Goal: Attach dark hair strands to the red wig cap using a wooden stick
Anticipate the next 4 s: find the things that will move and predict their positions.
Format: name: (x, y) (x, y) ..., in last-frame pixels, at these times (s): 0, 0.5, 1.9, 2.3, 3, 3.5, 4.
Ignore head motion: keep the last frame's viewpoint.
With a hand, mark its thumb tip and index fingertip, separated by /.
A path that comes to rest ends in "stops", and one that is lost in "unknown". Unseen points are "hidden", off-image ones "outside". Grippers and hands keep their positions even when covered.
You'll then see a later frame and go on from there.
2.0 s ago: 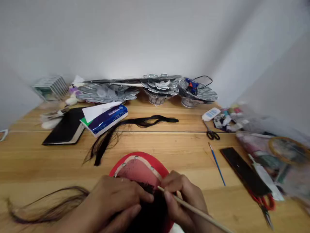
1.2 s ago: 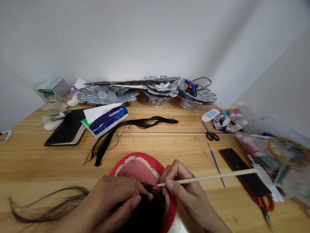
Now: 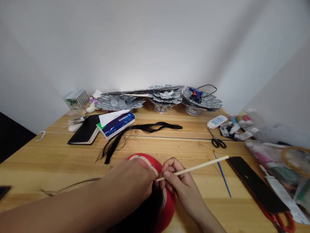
wooden stick: (193, 168) (191, 166) (194, 168) (186, 165) (192, 170) (187, 167) (185, 165)
bundle of long dark hair strands: (70, 186) (82, 186) (95, 176) (93, 176) (88, 180) stops
left hand: (144, 179)/(144, 189) (139, 192)/(143, 207) (144, 183)/(149, 196) (144, 176)/(150, 187) (144, 169)/(148, 186) (143, 171)/(145, 187) (143, 174)/(144, 190)

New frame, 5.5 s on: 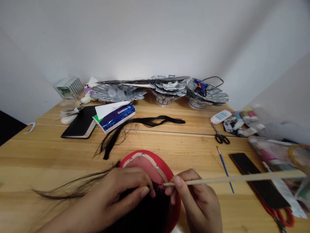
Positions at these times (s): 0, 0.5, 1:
wooden stick: (232, 179) (236, 198) (252, 196)
bundle of long dark hair strands: (81, 187) (69, 185) (54, 182)
right hand: (173, 174)/(169, 190) (175, 179)/(167, 190) (206, 174)/(196, 176)

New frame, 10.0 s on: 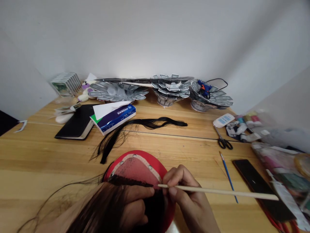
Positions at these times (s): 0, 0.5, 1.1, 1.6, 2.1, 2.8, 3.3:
wooden stick: (218, 192) (208, 182) (207, 182) (204, 177) (202, 175) (199, 174) (203, 178)
bundle of long dark hair strands: hidden hidden (63, 195) (66, 206) (67, 207) (73, 207) hidden
right hand: (168, 183)/(170, 190) (166, 182)/(170, 187) (166, 181)/(170, 186) (165, 175)/(167, 180) (168, 172)/(166, 175) (167, 174)/(166, 181) (168, 180)/(168, 187)

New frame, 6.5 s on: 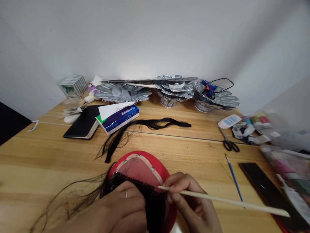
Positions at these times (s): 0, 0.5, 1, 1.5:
wooden stick: (223, 201) (234, 210) (204, 185) (212, 193)
bundle of long dark hair strands: hidden (83, 200) (79, 219) (74, 226)
right hand: (172, 189)/(171, 195) (174, 192)/(171, 202) (173, 187)/(170, 191) (169, 190)/(167, 193)

